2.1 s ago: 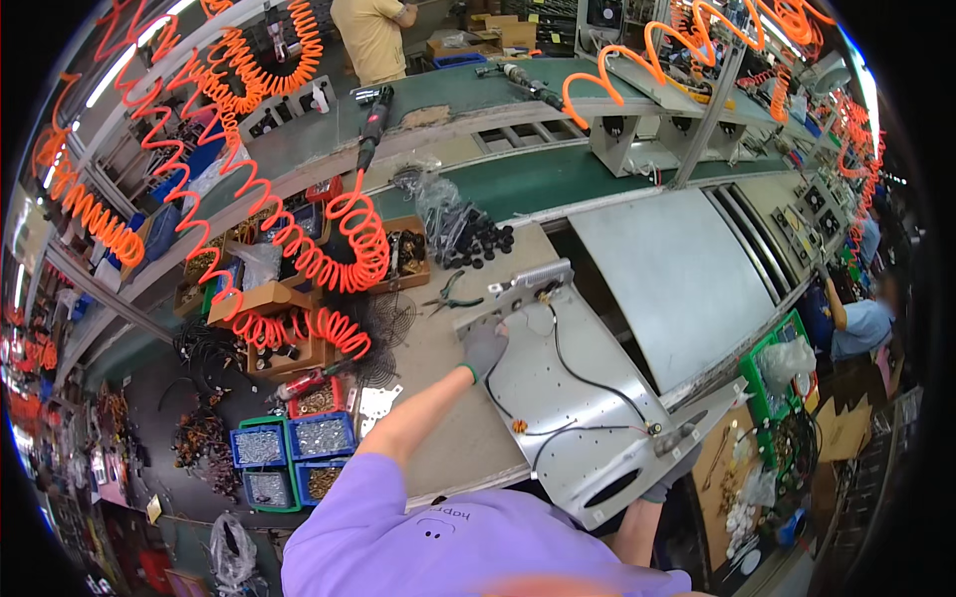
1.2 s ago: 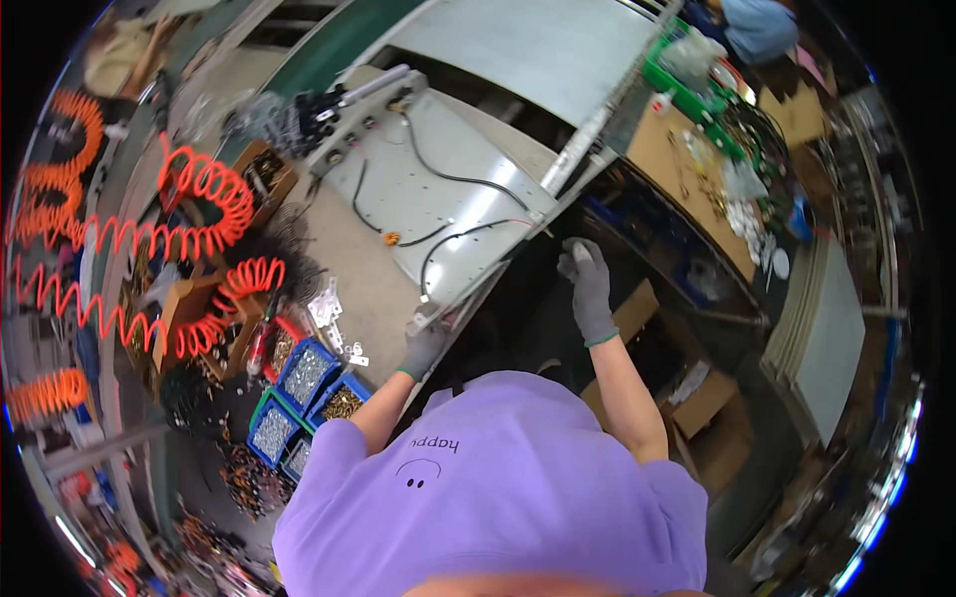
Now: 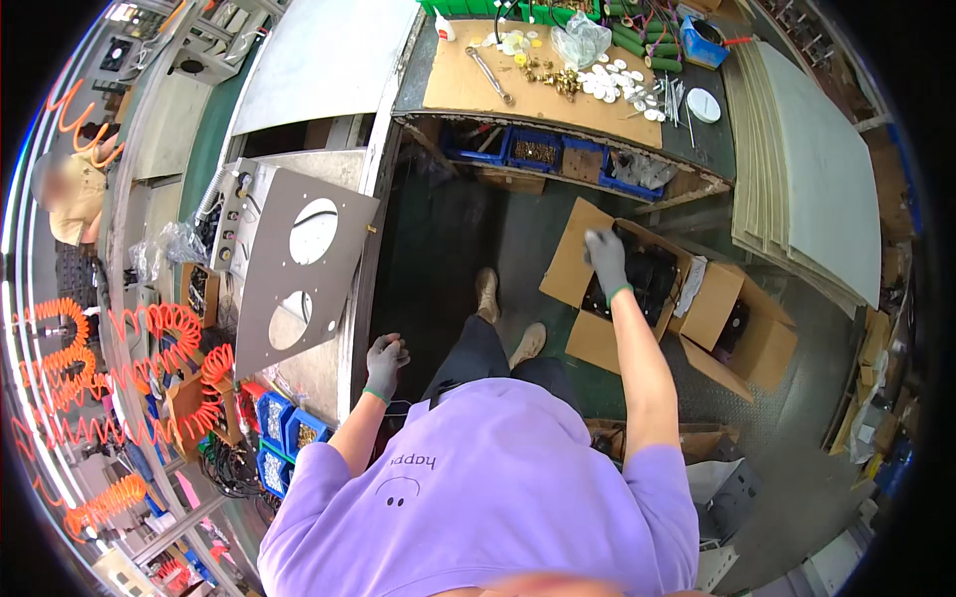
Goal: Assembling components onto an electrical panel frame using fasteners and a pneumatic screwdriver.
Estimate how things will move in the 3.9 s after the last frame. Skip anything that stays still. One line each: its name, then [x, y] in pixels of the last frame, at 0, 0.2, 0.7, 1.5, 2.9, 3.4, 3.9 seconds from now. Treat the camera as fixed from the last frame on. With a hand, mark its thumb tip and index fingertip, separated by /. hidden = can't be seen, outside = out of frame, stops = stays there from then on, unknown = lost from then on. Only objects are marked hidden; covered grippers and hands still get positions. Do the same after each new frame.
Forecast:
small brass fitting: hidden hidden [588, 106] [376, 266] hidden hidden hidden
left hand: [397, 343]/[398, 335] [385, 343]/[387, 336] [376, 339]/[381, 336] [353, 379]/[358, 375] [335, 372]/[341, 370] stops
right hand: [588, 232]/[587, 238] [570, 131]/[583, 128] [580, 107]/[595, 106] [373, 267]/[378, 262] [384, 248]/[384, 251] [386, 247]/[383, 259] [384, 254]/[384, 249]

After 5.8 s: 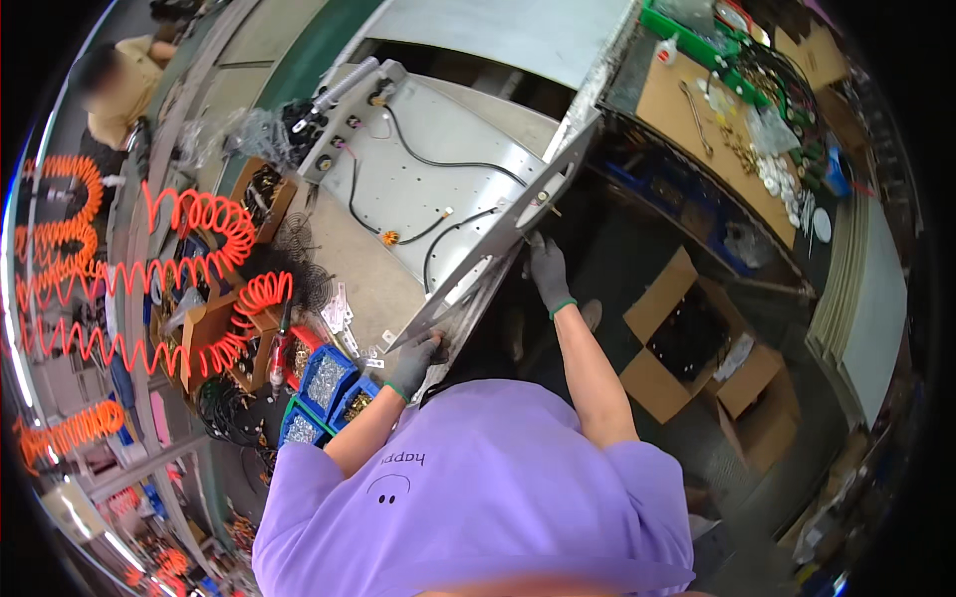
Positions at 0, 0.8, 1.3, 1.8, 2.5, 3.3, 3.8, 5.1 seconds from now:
gray metal panel frame with wiring: [445, 199] [458, 198] [457, 180] [413, 172] stops
left hand: [438, 337]/[446, 336] [457, 325]/[450, 310] [481, 292]/[472, 283] [465, 348]/[466, 339] [644, 366]/[643, 365] [657, 350]/[657, 350] [544, 327]/[543, 322] [296, 355]/[281, 347]
right hand: [532, 234]/[527, 241] [564, 180]/[586, 161] [569, 144]/[581, 127] [609, 407]/[610, 407] [669, 393]/[667, 384] [728, 359]/[724, 353] [666, 291]/[658, 286] [436, 348]/[435, 345]

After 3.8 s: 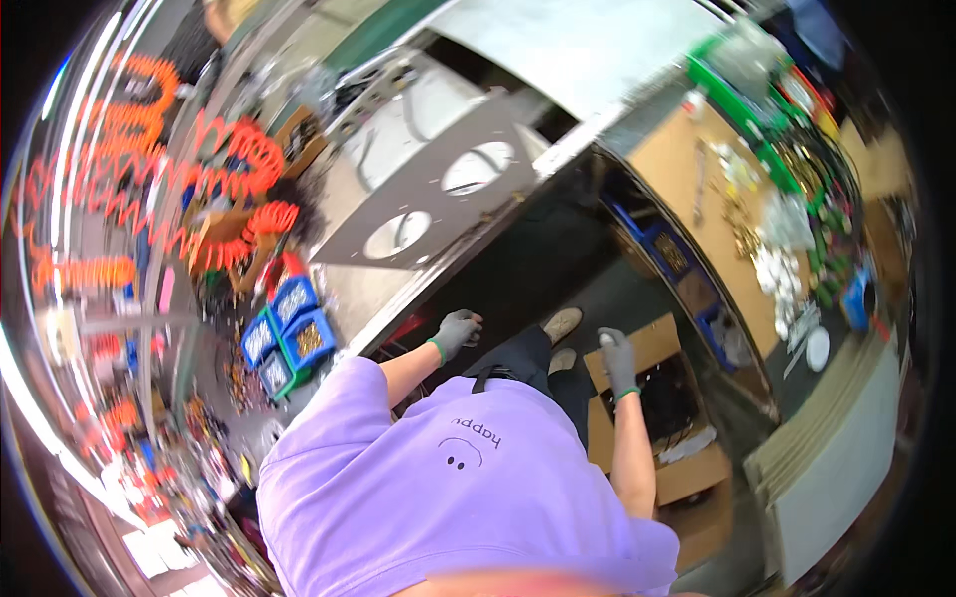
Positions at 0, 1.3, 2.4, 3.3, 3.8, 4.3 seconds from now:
clear plastic bag of parts: hidden hidden [261, 445] [280, 458] [280, 447] [280, 450]
left hand: [478, 325]/[481, 321] [281, 278]/[272, 268] [277, 449]/[277, 446] [288, 453]/[282, 453] [296, 430]/[295, 428] [304, 443]/[297, 434]
right hand: [608, 335]/[601, 328] [377, 308]/[380, 306] [261, 367]/[266, 367] [310, 446]/[308, 446] [284, 433]/[284, 432] [255, 367]/[260, 365]

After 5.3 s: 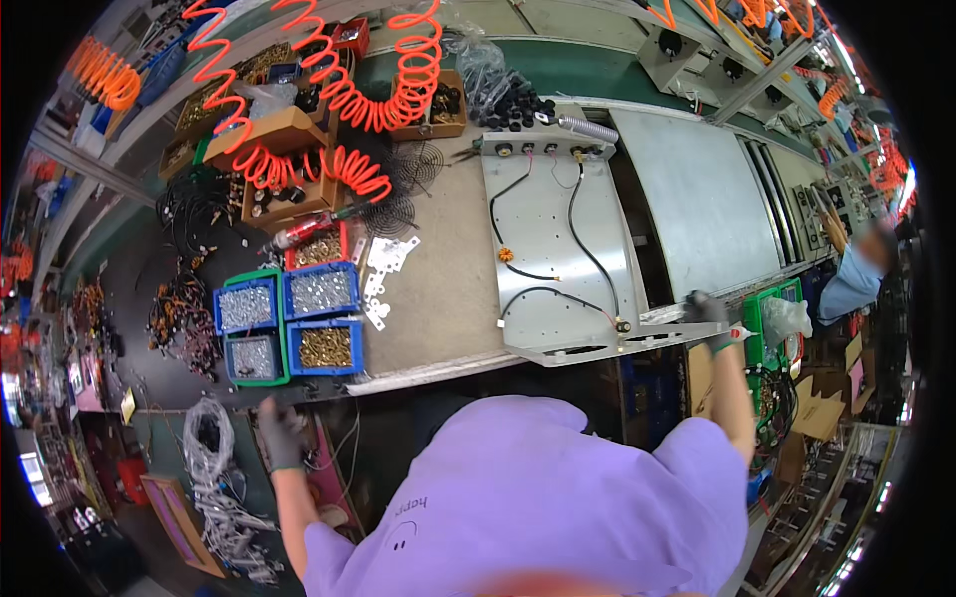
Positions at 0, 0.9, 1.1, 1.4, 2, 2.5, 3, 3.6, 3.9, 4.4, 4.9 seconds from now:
gray metal panel frame with wiring: [565, 266] [517, 277] [518, 282] [505, 289] stops
small black ring nut: hidden hidden [517, 299] [458, 305] [437, 327] stops
left hand: [271, 404]/[275, 401] [375, 334]/[392, 325] [392, 349]/[404, 343] [415, 356]/[412, 347] [436, 339]/[437, 330] [442, 333]/[441, 323] [444, 329]/[442, 321] [444, 329]/[444, 321] [443, 328]/[445, 321] stops
right hand: [693, 288]/[688, 289] [585, 311]/[575, 310] [528, 300]/[517, 298] [476, 304]/[465, 305] [445, 331]/[434, 320] [441, 331]/[426, 324] [436, 320]/[447, 334] [442, 306]/[438, 314] [439, 310]/[437, 321] [446, 327]/[432, 322] [447, 333]/[429, 329]

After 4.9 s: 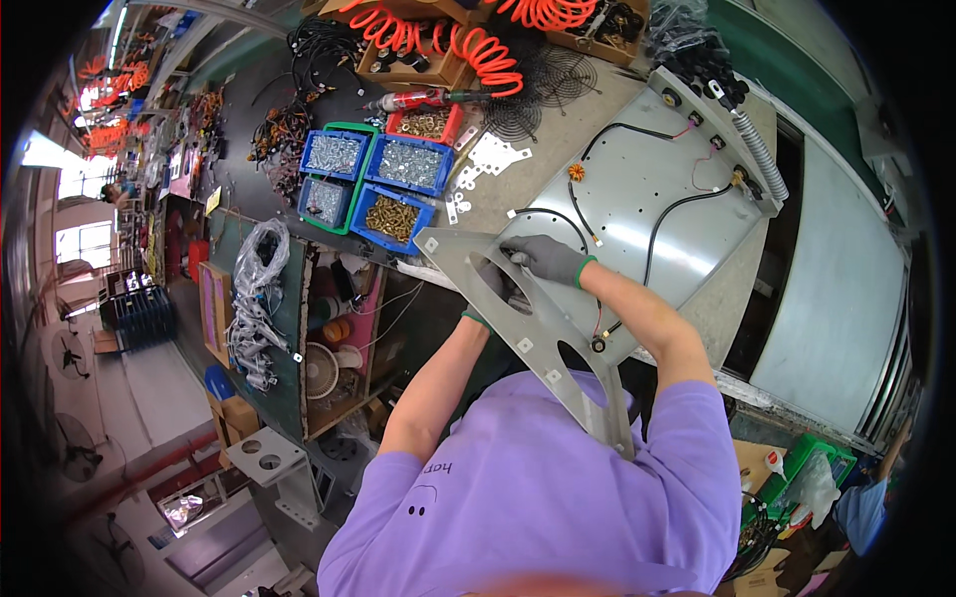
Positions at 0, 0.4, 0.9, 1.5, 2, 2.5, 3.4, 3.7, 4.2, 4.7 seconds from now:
gray metal panel frame with wiring: [600, 254] [608, 255] [599, 255] [633, 260] [641, 268] [613, 256] stops
small white glue bottle with red tip: [774, 461] [774, 461] [774, 461] [771, 455] [765, 363] [607, 283] [541, 264] [542, 262] [553, 272] [541, 263]
left hand: [505, 249]/[518, 250] [512, 252]/[523, 251] [517, 262]/[536, 268] [533, 286]/[556, 289] [532, 315]/[561, 308] [515, 256]/[518, 248] [468, 307]/[455, 294] [471, 306]/[462, 294] stops
right hand: [514, 259]/[502, 245] [512, 257]/[505, 253] [667, 344]/[671, 325] [764, 446]/[767, 461] [742, 347]/[748, 343] [590, 282]/[595, 258] [547, 269]/[542, 249] [550, 270]/[544, 251] [552, 278]/[551, 259] [547, 267]/[538, 249]

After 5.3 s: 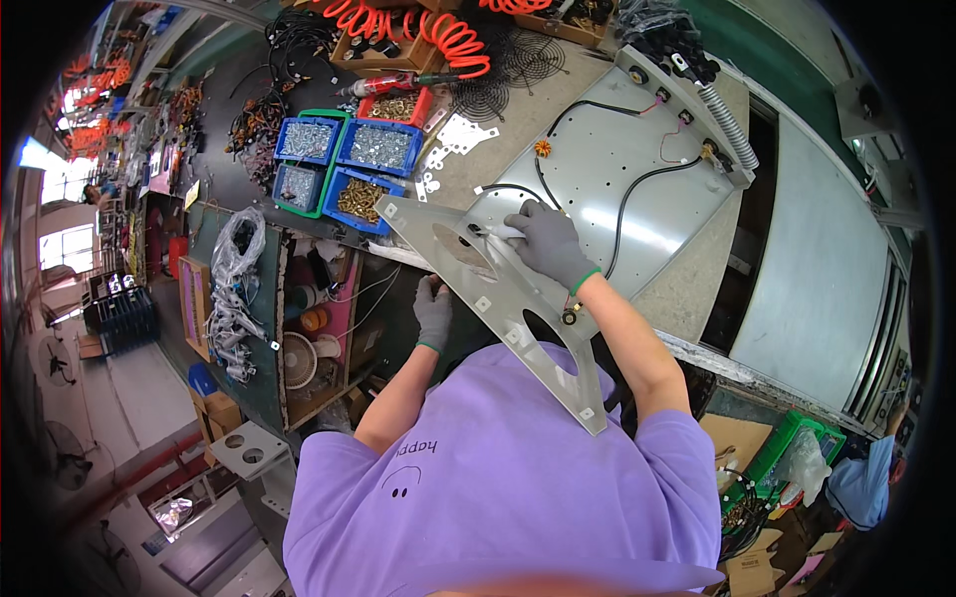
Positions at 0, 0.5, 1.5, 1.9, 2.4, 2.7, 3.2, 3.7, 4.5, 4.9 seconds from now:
gray metal panel frame with wiring: [575, 230] [575, 230] [575, 230] [575, 230] [575, 230] [582, 231] [589, 229] [633, 268] [616, 339] [616, 339]
small white glue bottle with red tip: [506, 231] [505, 228] [523, 241] [644, 273] [749, 453] [744, 442] [753, 454] [753, 454] hidden hidden
left hand: [443, 287]/[440, 278] [447, 286]/[443, 279] [449, 279]/[445, 270] [466, 285]/[475, 273] [449, 263]/[458, 252] [474, 281]/[487, 270] [498, 271]/[504, 267] [580, 285]/[577, 279] [518, 401]/[528, 395] [480, 473]/[483, 471]
right hand: [518, 241]/[511, 224] [515, 239]/[508, 222] [524, 250]/[524, 232] [630, 277]/[640, 264] [747, 440]/[748, 447] [742, 431]/[744, 440] [648, 412]/[663, 406] [667, 362]/[672, 348] [440, 458]/[438, 452] [437, 496]/[437, 493]

